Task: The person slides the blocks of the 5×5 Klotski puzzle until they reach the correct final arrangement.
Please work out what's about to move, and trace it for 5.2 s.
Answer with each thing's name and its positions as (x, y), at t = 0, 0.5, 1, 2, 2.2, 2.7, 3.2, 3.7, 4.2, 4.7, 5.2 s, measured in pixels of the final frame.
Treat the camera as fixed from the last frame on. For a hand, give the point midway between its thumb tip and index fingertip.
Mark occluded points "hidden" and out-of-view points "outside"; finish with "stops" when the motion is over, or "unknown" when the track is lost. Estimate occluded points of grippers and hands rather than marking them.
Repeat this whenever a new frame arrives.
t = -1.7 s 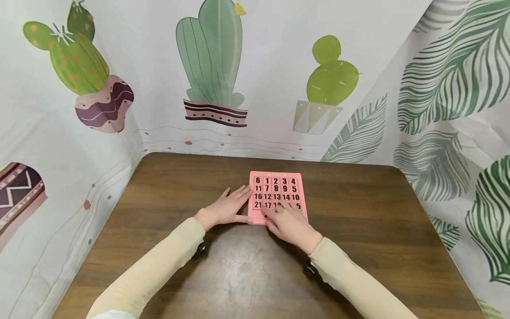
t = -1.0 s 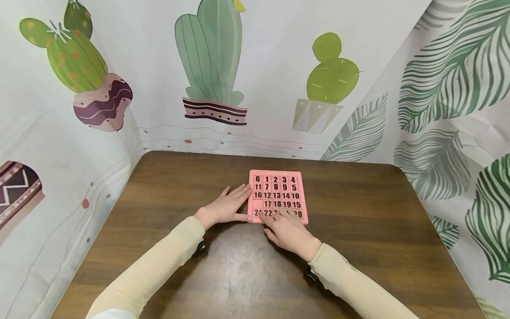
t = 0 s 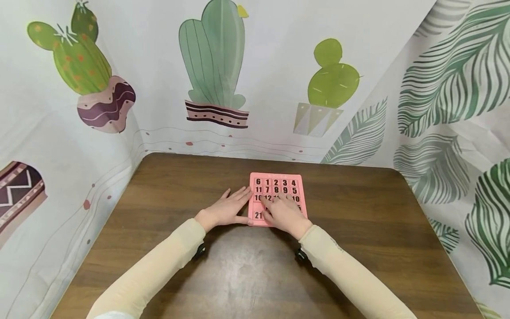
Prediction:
right hand: (262, 205) (262, 212) (261, 212) (257, 205) (258, 207) (259, 191) (258, 192) (259, 197) (267, 189) (261, 190) (276, 189)

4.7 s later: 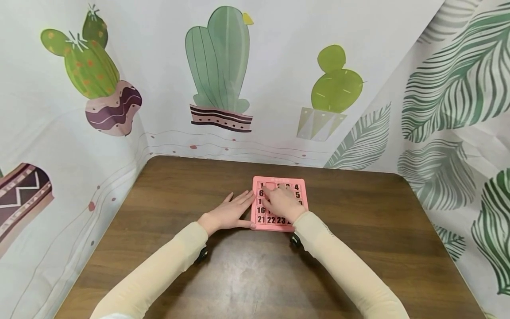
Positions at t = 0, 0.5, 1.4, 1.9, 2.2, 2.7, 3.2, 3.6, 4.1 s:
right hand: (264, 193) (279, 193) (282, 193) (282, 192) (278, 192) (296, 194) (286, 193) (293, 198) (295, 196)

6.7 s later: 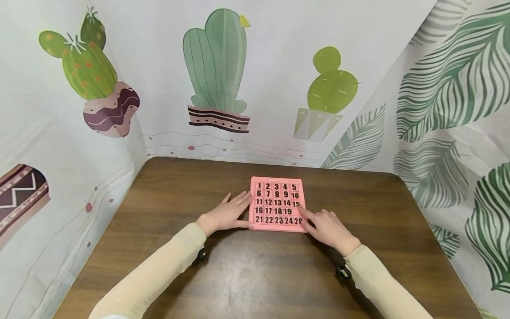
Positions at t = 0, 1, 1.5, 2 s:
pink number 20 tile: (298, 222) (297, 218) (297, 212) (296, 211)
right hand: (301, 216) (302, 233) (302, 227) unknown

